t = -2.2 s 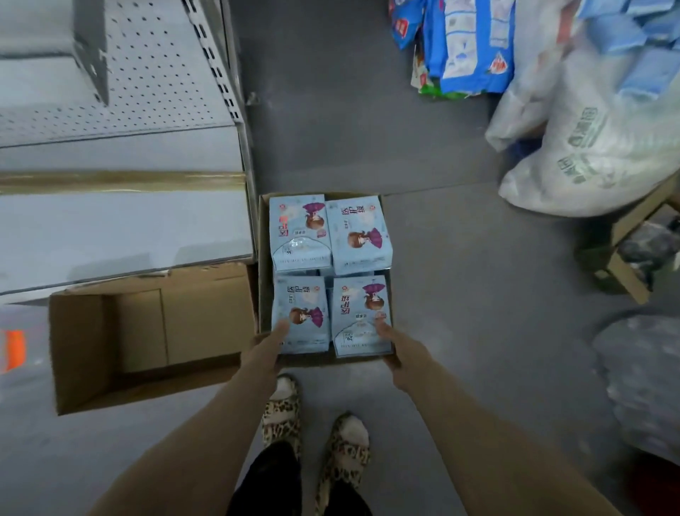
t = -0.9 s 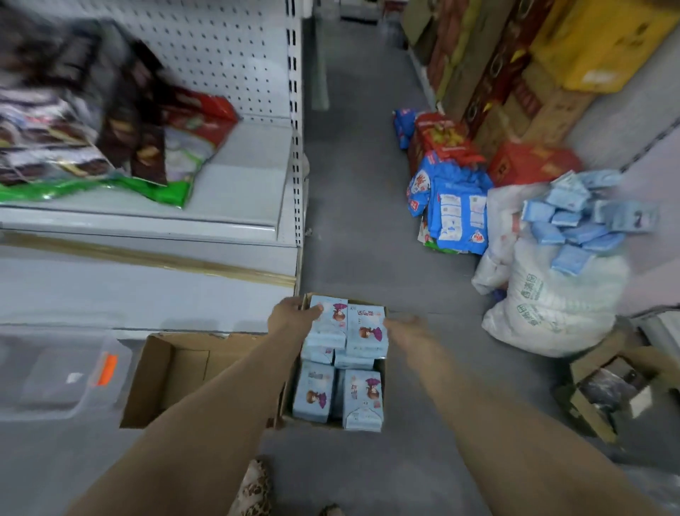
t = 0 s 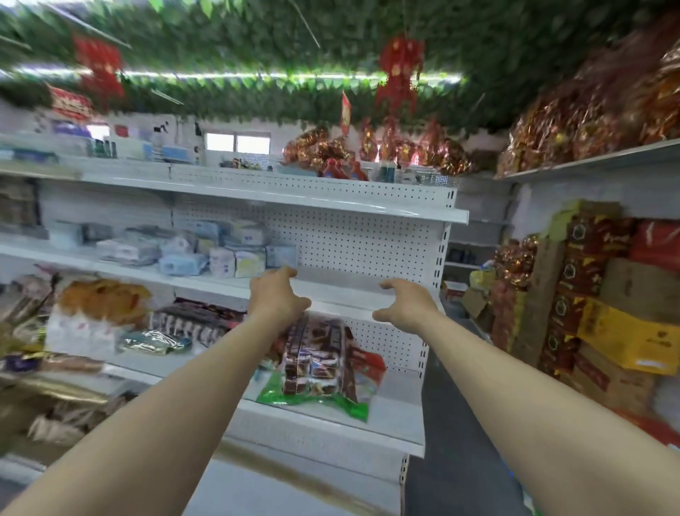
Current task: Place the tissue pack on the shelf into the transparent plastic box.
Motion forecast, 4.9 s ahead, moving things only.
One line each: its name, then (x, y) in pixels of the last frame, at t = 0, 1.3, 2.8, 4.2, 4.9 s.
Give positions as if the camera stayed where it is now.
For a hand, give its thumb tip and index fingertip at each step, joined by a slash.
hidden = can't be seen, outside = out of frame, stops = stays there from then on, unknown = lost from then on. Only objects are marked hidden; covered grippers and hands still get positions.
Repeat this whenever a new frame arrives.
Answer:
white and yellow tissue pack: (222, 263) (222, 263) (226, 269) (228, 296) (182, 387)
white and yellow tissue pack: (250, 263) (250, 263) (242, 260) (261, 295) (213, 387)
left hand: (307, 297)/(293, 270) (229, 247)/(218, 239) (239, 244)/(231, 244) (228, 295)/(226, 301) (177, 389)/(176, 395)
right hand: (372, 314)/(381, 282) (264, 246)/(277, 242) (245, 258)/(250, 247) (264, 290)/(268, 300) (211, 382)/(218, 396)

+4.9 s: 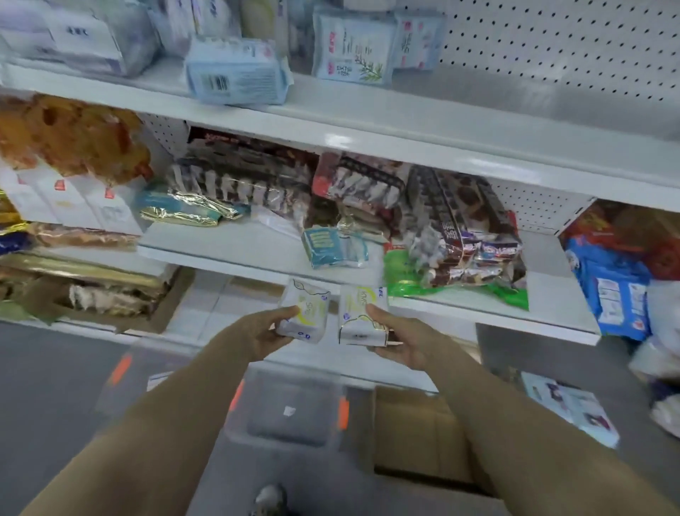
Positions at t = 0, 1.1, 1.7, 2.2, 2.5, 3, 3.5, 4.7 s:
white and yellow tissue pack: (304, 310) (289, 393) stops
white and yellow tissue pack: (363, 315) (315, 397) stops
left hand: (302, 316)/(299, 320) (286, 397)/(281, 401) (290, 398)/(279, 404) (286, 357)/(274, 350) (268, 303)/(262, 280) (242, 194)/(229, 135) (250, 6)/outside (347, 44)/(333, 13)
right hand: (364, 312)/(367, 321) (315, 393)/(322, 405) (318, 398)/(324, 402) (305, 358)/(316, 343) (298, 309)/(307, 285) (309, 217)/(319, 160) (335, 38)/outside outside/(391, 2)

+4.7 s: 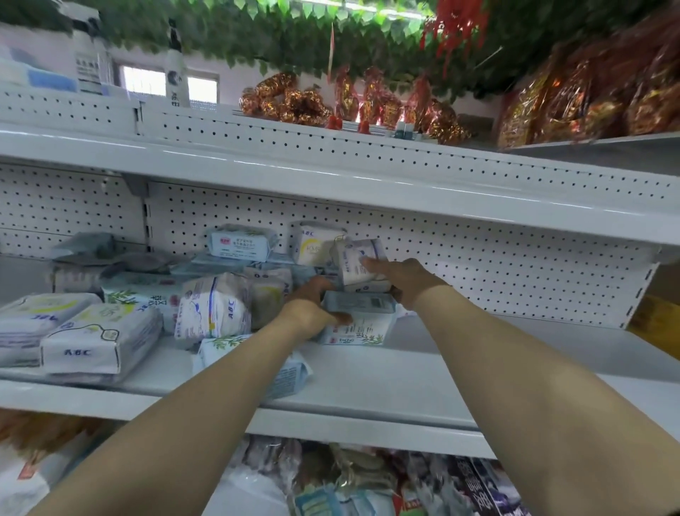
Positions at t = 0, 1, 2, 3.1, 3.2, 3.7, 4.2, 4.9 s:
light blue tissue pack with leaf print: (358, 318) (419, 500) outside outside outside outside outside outside
white tissue pack with blue print: (359, 262) (569, 434) outside outside outside outside stops
left hand: (351, 322)/(333, 293) (433, 492)/outside outside outside outside outside outside outside
right hand: (355, 260)/(378, 277) (591, 452)/(591, 441) outside outside outside outside outside outside

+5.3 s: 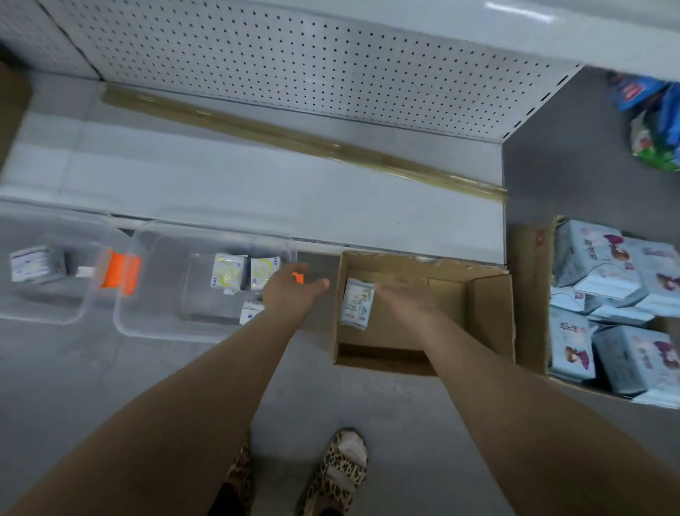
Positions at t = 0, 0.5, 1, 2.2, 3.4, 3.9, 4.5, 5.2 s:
left hand: (333, 278)/(312, 268) (226, 48)/outside unknown
right hand: (380, 280)/(394, 276) (396, 94)/outside unknown

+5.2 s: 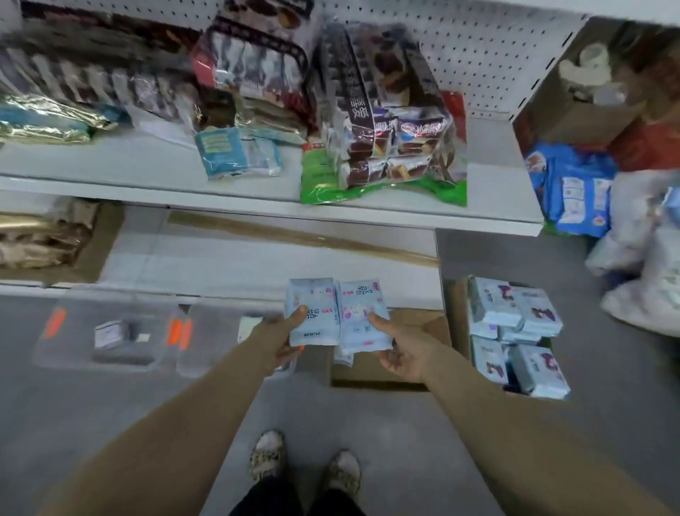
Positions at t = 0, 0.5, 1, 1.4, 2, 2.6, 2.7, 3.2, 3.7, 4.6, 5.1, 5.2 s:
light blue tissue pack with pink print: (313, 311) (355, 338) (356, 343) (354, 336) (363, 333) stops
light blue tissue pack with pink print: (363, 315) (391, 346) (391, 352) (381, 343) (384, 355) stops
left hand: (307, 308)/(306, 324) (357, 339)/(351, 342) (358, 339)/(350, 345) (355, 334)/(345, 344) (355, 310)/(341, 304) (332, 184)/(317, 138) (317, 119)/(303, 62) outside outside outside outside outside
right hand: (366, 317)/(369, 327) (389, 341)/(392, 350) (390, 347)/(395, 355) (385, 343)/(388, 351) (387, 318)/(389, 330) (388, 190)/(398, 135) (396, 135)/(409, 60) outside outside outside outside outside

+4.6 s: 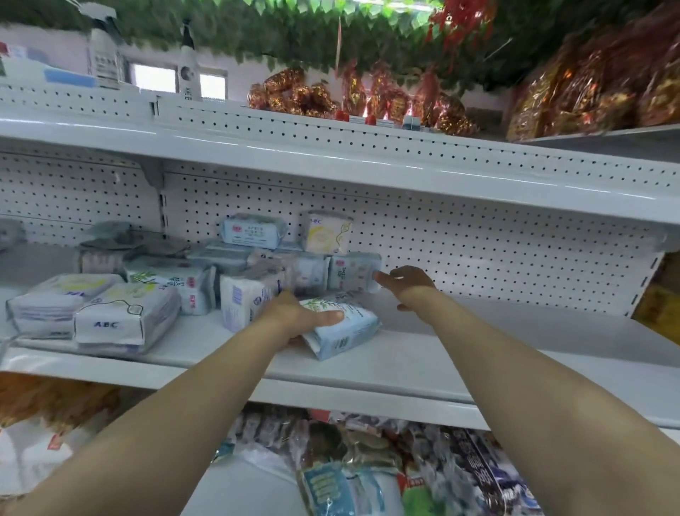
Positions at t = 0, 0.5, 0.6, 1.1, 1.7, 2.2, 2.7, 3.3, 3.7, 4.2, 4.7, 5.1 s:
light blue tissue pack with leaf print: (341, 325) (332, 319) (332, 319) (336, 320) (500, 402) outside outside outside outside outside outside outside
light blue tissue pack with pink print: (355, 272) (353, 272) (353, 273) (391, 297) (577, 378) outside outside outside outside outside outside outside
left hand: (343, 314)/(301, 310) (341, 304)/(304, 314) (342, 305)/(306, 315) (349, 303)/(301, 312) (502, 390)/(454, 407) outside outside outside outside outside outside outside
right hand: (374, 270)/(390, 275) (355, 262)/(373, 256) (353, 267)/(375, 260) (388, 285)/(411, 297) (619, 376)/(606, 389) outside outside outside outside outside outside outside

